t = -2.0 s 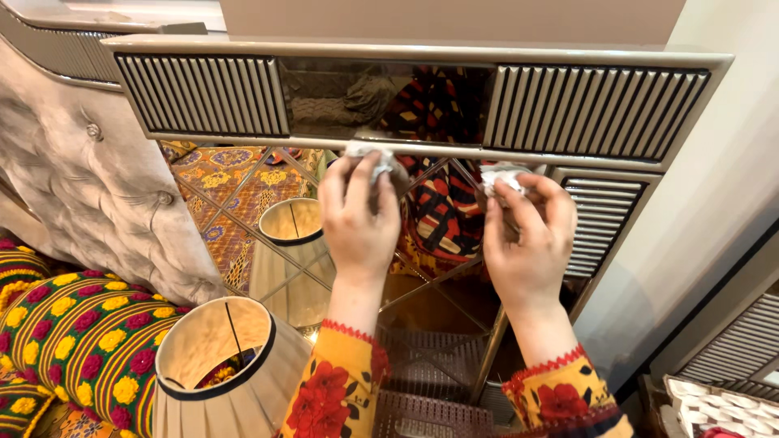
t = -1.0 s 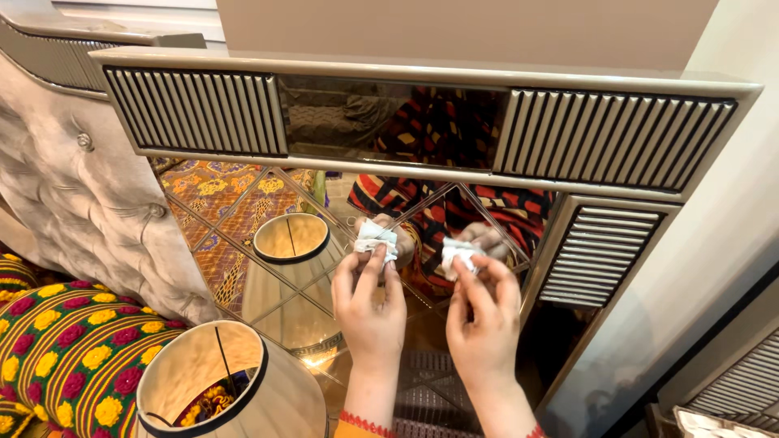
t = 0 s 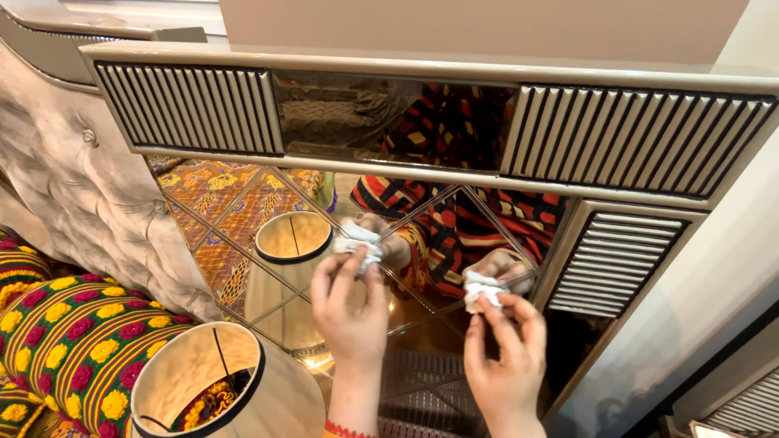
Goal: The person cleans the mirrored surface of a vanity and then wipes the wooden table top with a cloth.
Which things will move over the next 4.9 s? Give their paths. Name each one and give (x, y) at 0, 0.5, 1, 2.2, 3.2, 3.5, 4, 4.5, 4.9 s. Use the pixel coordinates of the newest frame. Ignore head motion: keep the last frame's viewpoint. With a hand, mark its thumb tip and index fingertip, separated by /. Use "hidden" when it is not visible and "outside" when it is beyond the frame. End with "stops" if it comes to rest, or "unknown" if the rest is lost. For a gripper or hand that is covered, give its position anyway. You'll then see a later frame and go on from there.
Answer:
crumpled white tissue: (358, 246) (397, 257) (389, 258) (471, 306) (466, 326) (470, 328) (491, 392) outside outside
crumpled white tissue: (482, 292) (472, 285) (488, 271) (496, 311) (511, 323) (499, 337) (510, 408) outside outside
left hand: (372, 268)/(361, 249) (412, 283)/(401, 262) (402, 282)/(392, 261) (475, 336)/(478, 319) (466, 349)/(471, 331) (471, 353)/(472, 333) (496, 416)/(498, 397) outside outside
right hand: (474, 320)/(483, 296) (466, 314)/(471, 288) (479, 300)/(486, 275) (497, 333)/(498, 316) (513, 339)/(519, 329) (497, 354)/(502, 345) (506, 427)/(510, 414) outside outside

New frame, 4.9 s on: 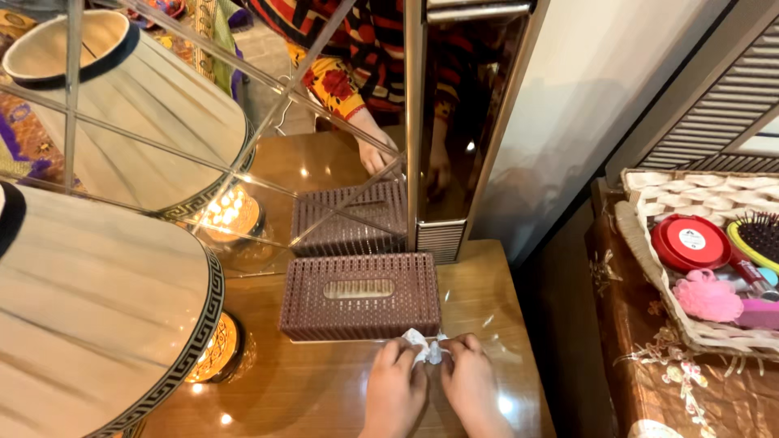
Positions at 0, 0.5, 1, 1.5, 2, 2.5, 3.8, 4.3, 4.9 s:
crumpled white tissue: (415, 342) (406, 356) (403, 363) (380, 363) (338, 365) (355, 389) (346, 372) (348, 377) (338, 374)
crumpled white tissue: (436, 350) (444, 365) (444, 371) (417, 389) (384, 401) (389, 384) (414, 357) (392, 396) (398, 386)
left hand: (419, 369)/(419, 350) (411, 380)/(409, 364) (410, 386)/(409, 367) (386, 386)/(384, 368) (337, 397)/(343, 371) (354, 417)/(360, 404) (349, 402)/(351, 387) (349, 394)/(347, 384) (331, 397)/(341, 381)
right hand: (447, 358)/(444, 346) (454, 369)/(451, 361) (452, 378)/(451, 369) (419, 393)/(422, 384) (393, 410)/(387, 399) (387, 399)/(390, 389) (417, 373)/(414, 360) (399, 417)/(395, 403) (401, 404)/(398, 393)

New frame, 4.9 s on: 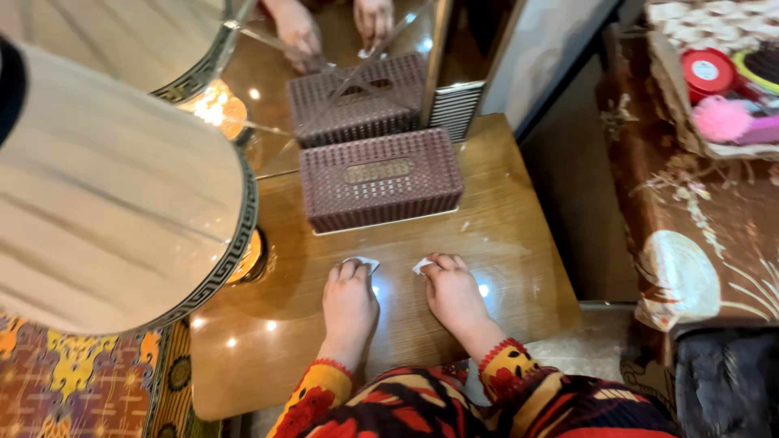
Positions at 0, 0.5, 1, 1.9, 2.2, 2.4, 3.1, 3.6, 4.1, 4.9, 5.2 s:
crumpled white tissue: (364, 264) (367, 265) (361, 263) (369, 254) (352, 255) (344, 258) (347, 259) (346, 259) (339, 251) (357, 281) (344, 284)
crumpled white tissue: (422, 265) (427, 256) (449, 255) (432, 255) (425, 273) (442, 261) (435, 268) (416, 256) (391, 244) (404, 281) (408, 295)
left hand: (362, 285)/(368, 270) (365, 287)/(369, 273) (364, 279)/(364, 270) (377, 278)/(380, 263) (360, 283)/(363, 264) (352, 282)/(355, 265) (355, 284)/(357, 267) (352, 284)/(356, 264) (348, 279)/(348, 259) (357, 291)/(352, 289) (339, 294)/(338, 289)
right hand: (429, 280)/(423, 271) (435, 264)/(432, 250) (454, 260)/(451, 253) (429, 260)/(429, 252) (427, 288)/(425, 278) (442, 272)/(439, 262) (436, 278)/(433, 270) (419, 268)/(417, 261) (393, 258)/(391, 249) (404, 286)/(400, 280) (412, 303)/(407, 296)

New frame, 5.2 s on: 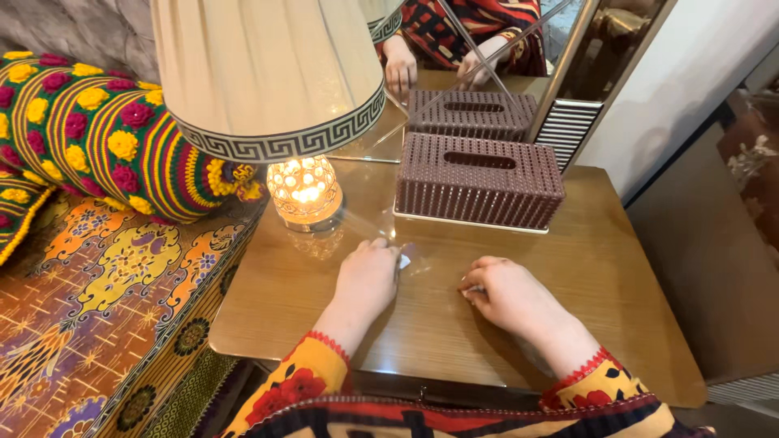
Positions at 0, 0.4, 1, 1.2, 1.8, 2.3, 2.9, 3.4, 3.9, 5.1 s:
crumpled white tissue: (400, 259) (414, 267) (388, 260) (388, 261) (390, 266) (393, 270) (399, 271) (391, 261) (385, 256) (370, 253)
crumpled white tissue: (469, 285) (437, 280) (455, 279) (442, 293) (479, 283) (510, 289) (468, 287) (469, 274) (462, 262) (452, 247)
left hand: (392, 268)/(392, 265) (404, 281)/(408, 274) (395, 280)/(398, 281) (394, 282)/(396, 282) (389, 281)/(391, 281) (396, 287)/(393, 280) (389, 291)/(391, 272) (381, 280)/(384, 274) (377, 275)/(380, 269) (372, 276)/(372, 261)
right hand: (472, 294)/(466, 288) (444, 290)/(437, 285) (459, 288)/(454, 282) (450, 304)/(443, 301) (481, 294)/(476, 291) (513, 298)/(508, 292) (475, 299)/(466, 294) (473, 285)/(467, 282) (468, 273)/(463, 270) (457, 259)/(449, 255)

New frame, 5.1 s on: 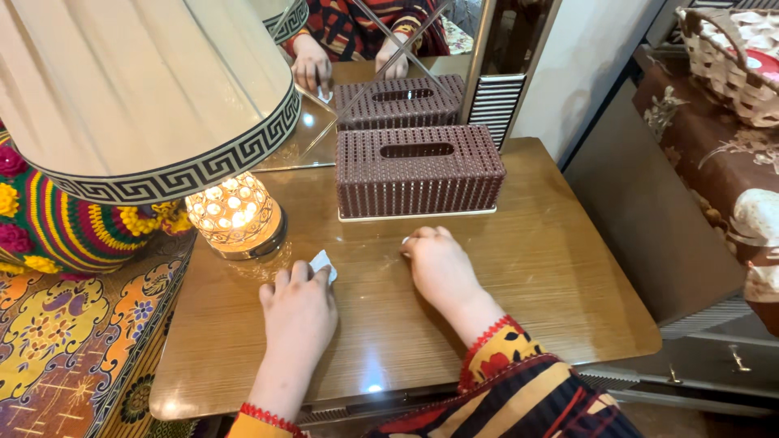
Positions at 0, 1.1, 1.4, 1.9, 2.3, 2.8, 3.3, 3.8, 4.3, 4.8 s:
crumpled white tissue: (321, 265) (321, 266) (324, 265) (320, 265) (321, 268) (362, 253) (344, 252) (419, 253) (382, 257) (319, 266)
crumpled white tissue: (407, 243) hidden hidden (414, 266) (421, 252) (418, 275) (477, 252) (454, 256) (411, 266) (364, 276)
left hand: (327, 290)/(325, 273) (334, 283)/(327, 281) (336, 290)/(329, 279) (336, 293)/(328, 282) (332, 297)/(328, 288) (363, 284)/(366, 273) (350, 280)/(349, 271) (423, 282)/(423, 279) (388, 286)/(387, 279) (325, 294)/(325, 287)
right hand: (413, 254)/(405, 252) (433, 282)/(428, 278) (394, 272)/(391, 270) (424, 269)/(418, 267) (436, 255)/(426, 252) (433, 286)/(418, 277) (486, 257)/(476, 247) (470, 265)/(455, 257) (476, 261)/(474, 260) (378, 288)/(370, 284)

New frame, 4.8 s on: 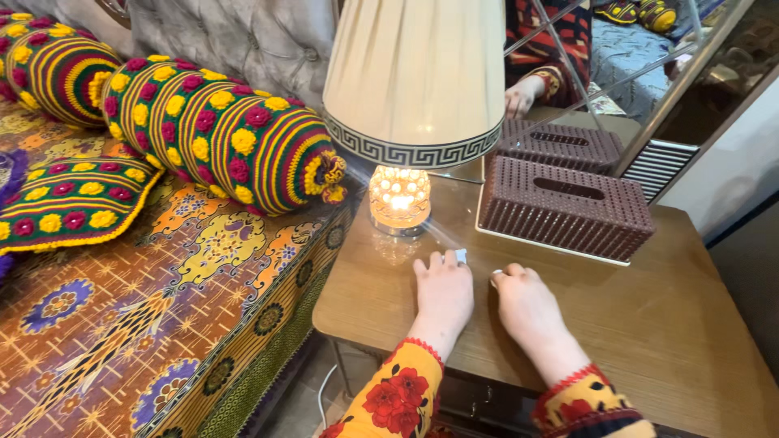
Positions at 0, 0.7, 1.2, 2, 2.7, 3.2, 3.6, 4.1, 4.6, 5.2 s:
crumpled white tissue: (459, 257) (418, 250) (419, 249) (427, 247) (476, 262) (454, 259) (426, 259) (480, 277) (420, 262) (454, 282)
crumpled white tissue: (495, 277) (463, 267) (490, 264) (506, 276) (544, 280) (598, 301) (580, 306) (574, 312) (568, 316) (560, 322)
left hand: (459, 281)/(458, 276) (419, 272)/(419, 266) (419, 274)/(420, 267) (430, 272)/(429, 268) (469, 291)/(474, 278) (446, 283)/(449, 270) (439, 287)/(431, 274) (469, 314)/(473, 290) (426, 294)/(421, 279) (450, 317)/(455, 286)
right hand: (506, 291)/(498, 286) (476, 275)/(465, 267) (502, 269)/(495, 267) (512, 292)/(504, 285) (550, 296)/(542, 288) (609, 317)/(597, 305) (591, 312)/(588, 310) (587, 336)/(574, 322) (646, 346)/(641, 340) (573, 349)/(560, 331)

